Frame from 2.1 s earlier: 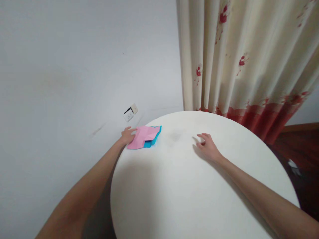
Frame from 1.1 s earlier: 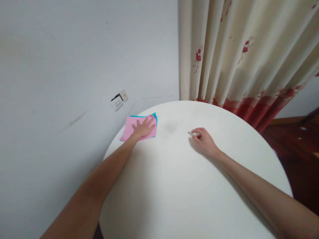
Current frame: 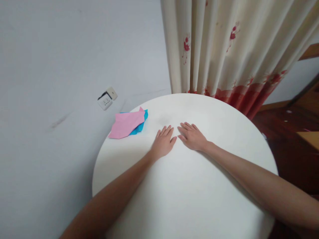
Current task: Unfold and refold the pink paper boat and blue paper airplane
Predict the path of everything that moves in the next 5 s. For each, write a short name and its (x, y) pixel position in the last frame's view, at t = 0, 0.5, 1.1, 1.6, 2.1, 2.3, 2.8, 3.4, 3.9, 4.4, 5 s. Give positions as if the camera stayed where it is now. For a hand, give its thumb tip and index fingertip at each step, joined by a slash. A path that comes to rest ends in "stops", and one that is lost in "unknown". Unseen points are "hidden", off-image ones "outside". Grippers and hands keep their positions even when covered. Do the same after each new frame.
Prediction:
pink paper sheet: (127, 123) (127, 123) (127, 123) (126, 124) (171, 135) (171, 135) (173, 140) (177, 145) (173, 136) (172, 140) (173, 140)
left hand: (175, 138)/(174, 129) (174, 139)/(175, 130) (153, 126)/(152, 116) (137, 121)/(139, 118) (187, 151)/(190, 143) (174, 135)/(177, 131) (176, 143)/(172, 131) (178, 157)/(180, 138) (176, 143)/(174, 132) (174, 143)/(171, 129) (171, 144)/(171, 134)
right hand: (180, 136)/(177, 128) (180, 136)/(178, 128) (181, 136)/(178, 132) (181, 134)/(178, 132) (207, 112)/(201, 109) (190, 126)/(181, 126) (179, 136)/(180, 127) (194, 128)/(182, 125) (182, 134)/(179, 131) (177, 143)/(177, 129) (179, 143)/(177, 134)

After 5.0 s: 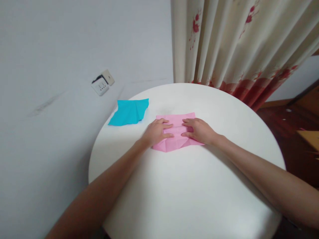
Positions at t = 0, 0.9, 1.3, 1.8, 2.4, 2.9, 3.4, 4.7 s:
pink paper sheet: (176, 131) (176, 128) (178, 126) (177, 116) (179, 113) (178, 132) stops
left hand: (174, 135)/(173, 125) (162, 127)/(160, 115) (165, 124)/(160, 114) (164, 118)/(164, 114) (160, 114)/(161, 113) (165, 121)/(169, 117) (178, 133)/(180, 124) (177, 133)/(180, 122)
right hand: (182, 134)/(181, 125) (189, 123)/(193, 112) (194, 122)/(202, 109) (194, 114)/(195, 112) (198, 111)/(196, 109) (190, 119)/(191, 123) (194, 123)/(187, 118) (179, 131)/(179, 121)

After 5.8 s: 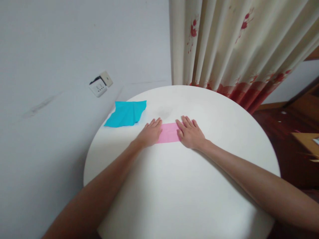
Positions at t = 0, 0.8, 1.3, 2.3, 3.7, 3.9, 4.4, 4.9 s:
pink paper sheet: (171, 133) (177, 131) (178, 130) (178, 127) (179, 130) (178, 128) (172, 128) (176, 120)
left hand: (161, 129)/(163, 122) (177, 136)/(178, 125) (177, 136)/(177, 124) (167, 123)/(167, 115) (178, 142)/(180, 121) (174, 137)/(174, 119) (164, 119)/(167, 125) (162, 116)/(165, 117)
right hand: (179, 130)/(178, 120) (181, 127)/(181, 118) (195, 115)/(193, 118) (190, 113)/(192, 116) (187, 117)/(185, 115) (187, 114)/(188, 110) (175, 129)/(177, 117) (190, 117)/(187, 115)

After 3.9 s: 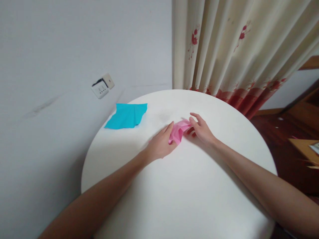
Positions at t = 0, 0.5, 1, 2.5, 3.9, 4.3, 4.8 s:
pink paper sheet: (178, 132) (172, 131) (177, 124) (179, 133) (178, 135) stops
left hand: (174, 141)/(175, 123) (165, 123)/(167, 129) (163, 120)/(166, 121) (159, 131)/(166, 132) (173, 136)/(175, 125) (175, 137)/(177, 127) (176, 138)/(178, 128)
right hand: (188, 118)/(188, 115) (176, 132)/(177, 121) (190, 121)/(188, 119) (200, 115)/(198, 127) (176, 136)/(175, 125) (177, 136)/(175, 125) (177, 134)/(178, 125)

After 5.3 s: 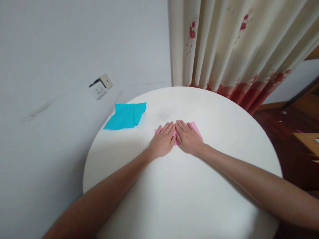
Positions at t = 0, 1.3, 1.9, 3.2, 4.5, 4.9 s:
left hand: (175, 136)/(176, 126) (176, 136)/(177, 126) (176, 136)/(176, 125) (176, 136)/(175, 125) (176, 136)/(176, 125) (173, 133)/(169, 122)
right hand: (177, 134)/(176, 124) (178, 133)/(177, 122) (178, 134)/(177, 123) (178, 133)/(178, 123) (178, 133)/(178, 123) (182, 130)/(187, 119)

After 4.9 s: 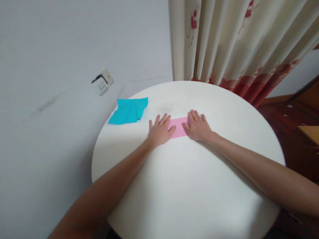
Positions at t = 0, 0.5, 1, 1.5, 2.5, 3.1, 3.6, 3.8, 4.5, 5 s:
left hand: (175, 126)/(171, 116) (176, 126)/(173, 117) (178, 128)/(179, 119) (179, 129)/(180, 120) unknown
right hand: (184, 123)/(189, 113) (190, 116)/(192, 103) (179, 126)/(178, 117) (179, 126)/(180, 116) (192, 115)/(197, 106) (180, 128)/(178, 118) (180, 128)/(179, 118) (179, 128)/(178, 118) (179, 127)/(178, 117) (181, 125)/(183, 115)

